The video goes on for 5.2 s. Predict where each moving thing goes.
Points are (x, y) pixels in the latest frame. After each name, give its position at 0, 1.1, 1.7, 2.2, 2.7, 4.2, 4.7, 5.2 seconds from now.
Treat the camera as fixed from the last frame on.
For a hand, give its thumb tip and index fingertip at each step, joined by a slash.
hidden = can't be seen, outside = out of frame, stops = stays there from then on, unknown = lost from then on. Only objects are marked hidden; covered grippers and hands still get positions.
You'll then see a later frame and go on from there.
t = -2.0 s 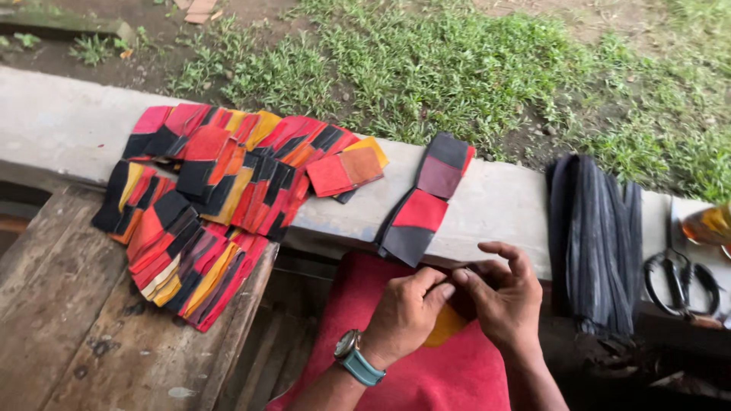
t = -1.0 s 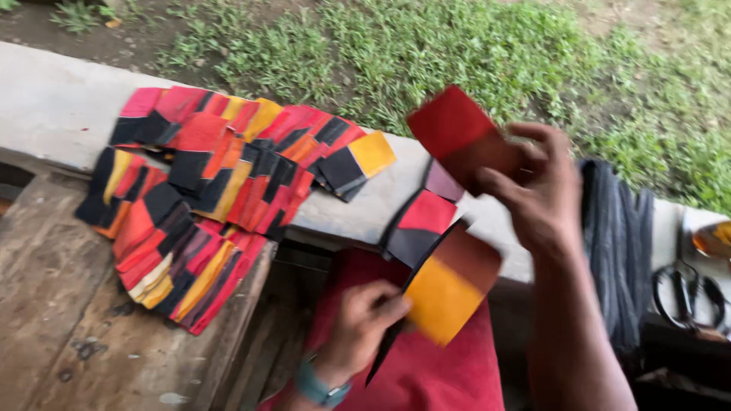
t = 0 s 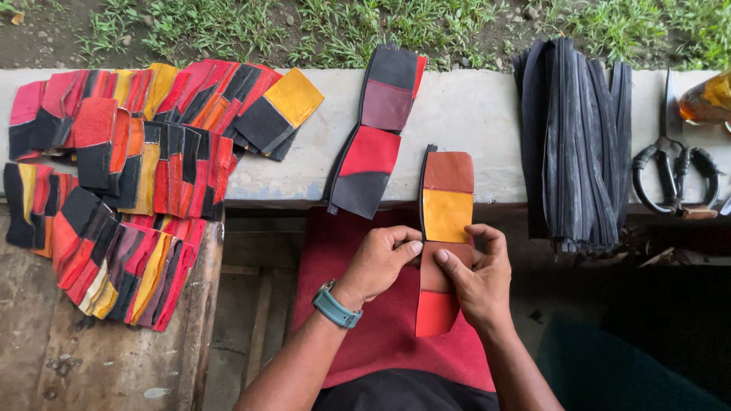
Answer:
yellow and brown leather panel with black zipper: (448, 195) (440, 201) (437, 205) (432, 207) (439, 208) (457, 189) stops
red and brown leather panel: (441, 290) (439, 296) (437, 302) (434, 303) (427, 302) (445, 275) (442, 273) (440, 271)
left hand: (419, 244)/(427, 242) (412, 250)/(418, 248) (407, 257)/(413, 252) (405, 258)/(410, 255) (414, 245)/(407, 253) (407, 276)/(418, 258) (407, 282)/(416, 264) (403, 291)/(413, 275)
right hand: (443, 253)/(467, 229) (434, 258)/(458, 231) (431, 261)/(453, 230) (429, 261)/(450, 231) (430, 271)/(420, 251) (436, 275)/(424, 256) (431, 274)/(425, 255) (427, 275)/(424, 260)

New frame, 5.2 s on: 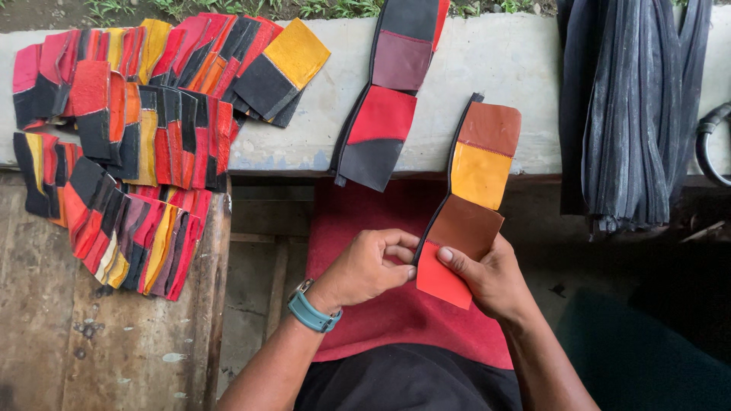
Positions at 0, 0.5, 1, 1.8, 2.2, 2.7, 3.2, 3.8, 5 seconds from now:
yellow and brown leather panel with black zipper: (485, 153) (484, 157) (495, 133) (492, 133) (496, 133) (498, 137) (488, 153) (482, 322) (469, 346)
red and brown leather panel: (457, 249) (455, 252) (459, 232) (459, 227) (458, 228) (458, 240) (453, 250) (407, 348) (406, 327)
left hand: (414, 269)/(427, 250) (412, 270)/(421, 259) (416, 245)/(422, 245) (414, 275)/(421, 237) (416, 254)/(417, 231) (428, 254)/(418, 271) (446, 211)/(414, 226) (430, 324)/(412, 331) (403, 312)/(399, 306)
right hand: (442, 250)/(440, 233) (441, 252)/(444, 231) (440, 258)/(438, 235) (440, 254)/(450, 227) (436, 252)/(441, 234) (439, 267)/(440, 241) (437, 281)/(438, 247) (518, 285)/(502, 260) (448, 314)/(452, 310)

